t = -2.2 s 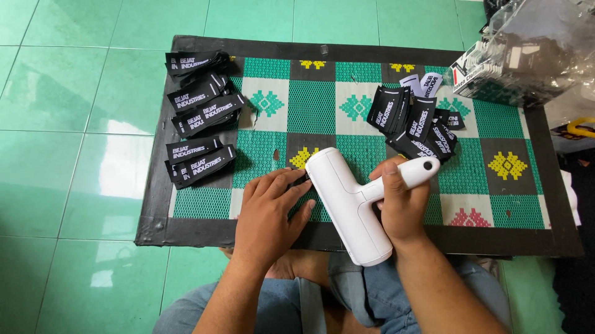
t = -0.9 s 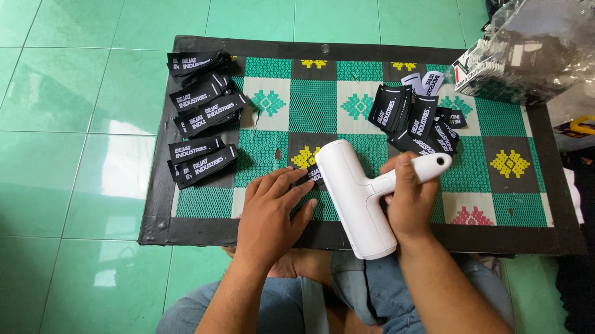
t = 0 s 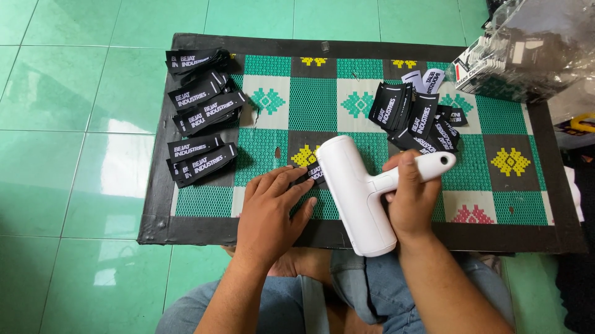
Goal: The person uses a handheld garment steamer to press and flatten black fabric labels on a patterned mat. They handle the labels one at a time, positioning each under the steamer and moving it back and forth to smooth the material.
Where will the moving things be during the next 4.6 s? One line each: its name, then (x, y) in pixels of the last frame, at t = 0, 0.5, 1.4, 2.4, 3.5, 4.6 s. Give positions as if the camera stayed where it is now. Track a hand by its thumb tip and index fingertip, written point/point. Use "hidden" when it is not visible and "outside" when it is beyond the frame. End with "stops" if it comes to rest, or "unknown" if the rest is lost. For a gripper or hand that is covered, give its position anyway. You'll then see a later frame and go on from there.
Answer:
black fabric label with white reverse: (314, 173) (318, 171) (319, 191) (315, 187) (323, 188) (321, 192)
left hand: (314, 199)/(313, 184) (312, 197)/(312, 183) (325, 212)/(317, 204) (322, 212)/(321, 200) stops
right hand: (408, 156)/(388, 172) (417, 151)/(393, 169) (409, 157)/(387, 177) (391, 161)/(378, 179) (406, 154)/(391, 172) (397, 158)/(384, 176)

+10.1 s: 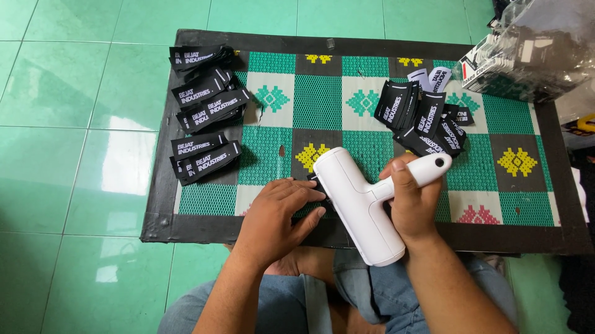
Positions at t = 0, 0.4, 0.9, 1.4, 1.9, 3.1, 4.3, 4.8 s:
white T-shaped handheld roller/steamer: (369, 198) (368, 199) (378, 190) (377, 191) (375, 192) (370, 194) (366, 196) (366, 198)
black fabric label with white reverse: (322, 191) (318, 189) (324, 186) (323, 184) (321, 182) (310, 176) stops
left hand: (321, 208)/(322, 199) (322, 208)/(323, 199) (326, 211)/(325, 195) (326, 209)/(325, 185) (326, 204)/(318, 179) (317, 198)/(315, 184) (314, 196)/(311, 187) (313, 195)/(311, 186)
right hand: (397, 159)/(388, 177) (395, 161)/(385, 179) (416, 153)/(399, 172) (418, 153)/(399, 172) (416, 156)/(399, 173) (403, 157)/(390, 175) (393, 160)/(383, 176) (393, 162)/(384, 177)

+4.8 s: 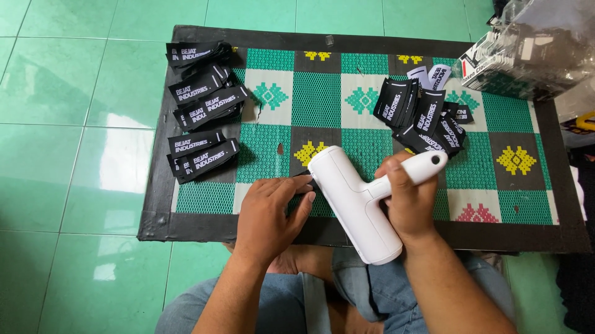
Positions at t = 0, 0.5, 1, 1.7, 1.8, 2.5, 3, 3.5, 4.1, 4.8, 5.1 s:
white T-shaped handheld roller/steamer: (364, 197) (372, 189) (371, 188) (375, 187) (374, 186) (374, 187) (367, 195) (370, 193) (378, 186) (380, 186) (374, 189)
black fabric label with white reverse: (307, 178) (313, 171) (318, 175) (326, 183) (326, 181) (321, 181) (317, 187) (319, 187) (324, 202) (308, 169) (328, 184)
left hand: (311, 194)/(309, 185) (316, 199)/(314, 187) (308, 197)/(317, 188) (320, 209)/(323, 198) (326, 210)/(327, 190) (329, 214)/(328, 188) (329, 212)/(322, 201) (328, 212)/(322, 201) (326, 223)/(326, 218) (310, 189)/(309, 177) (330, 208)/(325, 187)
right hand: (392, 160)/(383, 175) (413, 154)/(396, 174) (409, 153)/(393, 174) (419, 152)/(396, 172) (419, 152)/(396, 171) (422, 153)/(397, 174) (397, 157)/(385, 174) (401, 155)/(390, 174) (422, 153)/(403, 172) (428, 152)/(406, 171) (421, 154)/(399, 174)

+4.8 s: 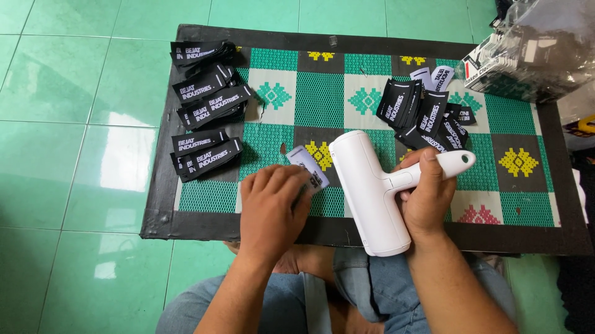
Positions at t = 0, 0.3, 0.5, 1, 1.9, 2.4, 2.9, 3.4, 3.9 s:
black fabric label with white reverse: (309, 169) (328, 184) (328, 189) (331, 187) (330, 180) (327, 182) (320, 169) (317, 177) (318, 177)
left hand: (310, 189)/(309, 177) (330, 207)/(326, 187) (331, 208)/(325, 192) (330, 205)/(323, 189) (332, 209)/(323, 180) (330, 208)/(323, 183) (325, 201)/(323, 183) (327, 202)/(325, 194) (327, 200)/(324, 194)
right hand: (429, 152)/(407, 171) (422, 155)/(399, 174) (414, 155)/(394, 174) (411, 154)/(397, 171) (429, 150)/(405, 169) (426, 153)/(404, 172) (427, 153)/(404, 172) (405, 158)/(396, 174) (406, 159)/(399, 175)

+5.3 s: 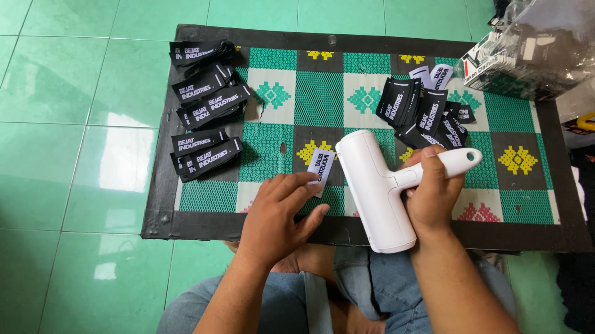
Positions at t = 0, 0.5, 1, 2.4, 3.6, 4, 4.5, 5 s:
white T-shaped handheld roller/steamer: (387, 184) (375, 191) (371, 192) (373, 190) (376, 188) (375, 190) (375, 189) (385, 182)
black fabric label with white reverse: (319, 171) (326, 177) (321, 179) (328, 186) (329, 185) (328, 185) (329, 185) (333, 195)
left hand: (328, 204)/(324, 188) (326, 203)/(327, 203) (323, 208)/(333, 194) (327, 212)/(333, 202) (331, 218)/(333, 202) (332, 218)/(333, 202) (331, 218)/(333, 202) (338, 228)/(333, 208)
right hand: (426, 152)/(412, 168) (407, 156)/(395, 173) (403, 153)/(388, 173) (405, 154)/(392, 173) (410, 151)/(397, 169) (407, 153)/(396, 170) (410, 153)/(397, 170) (425, 150)/(410, 165)

